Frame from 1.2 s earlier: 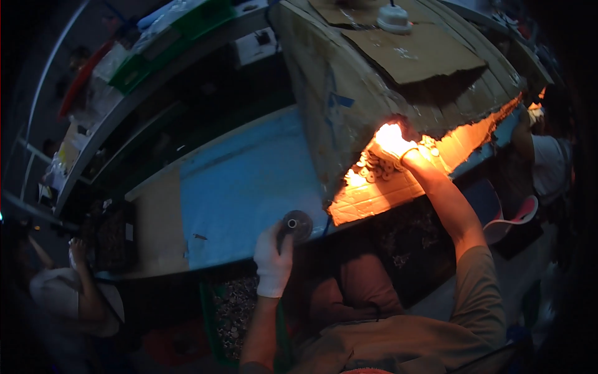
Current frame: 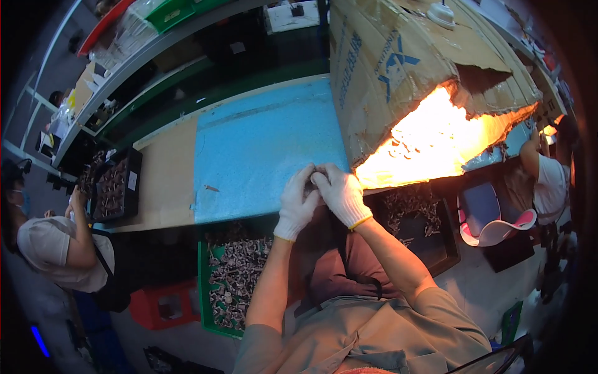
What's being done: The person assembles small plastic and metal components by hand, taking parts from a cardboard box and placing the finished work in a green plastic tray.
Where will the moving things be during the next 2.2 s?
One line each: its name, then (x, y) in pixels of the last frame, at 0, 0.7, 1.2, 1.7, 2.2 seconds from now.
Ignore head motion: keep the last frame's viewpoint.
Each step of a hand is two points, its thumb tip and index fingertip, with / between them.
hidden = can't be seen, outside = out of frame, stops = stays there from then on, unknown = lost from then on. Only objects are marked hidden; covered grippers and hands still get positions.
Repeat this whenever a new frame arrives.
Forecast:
small round plastic disc with center hole: hidden hidden (301, 178) (312, 180) (315, 178)
bunch of small stem-shaped parts: hidden hidden (403, 250) (353, 226) hidden
left hand: (317, 191)/(309, 168) (306, 180)/(299, 171) (309, 178)/(299, 166) (319, 184)/(310, 170) (323, 184)/(316, 169)
right hand: (316, 176)/(321, 169) (391, 251)/(396, 243) (404, 245)/(404, 252) (350, 216)/(349, 214) (353, 213)/(351, 210)

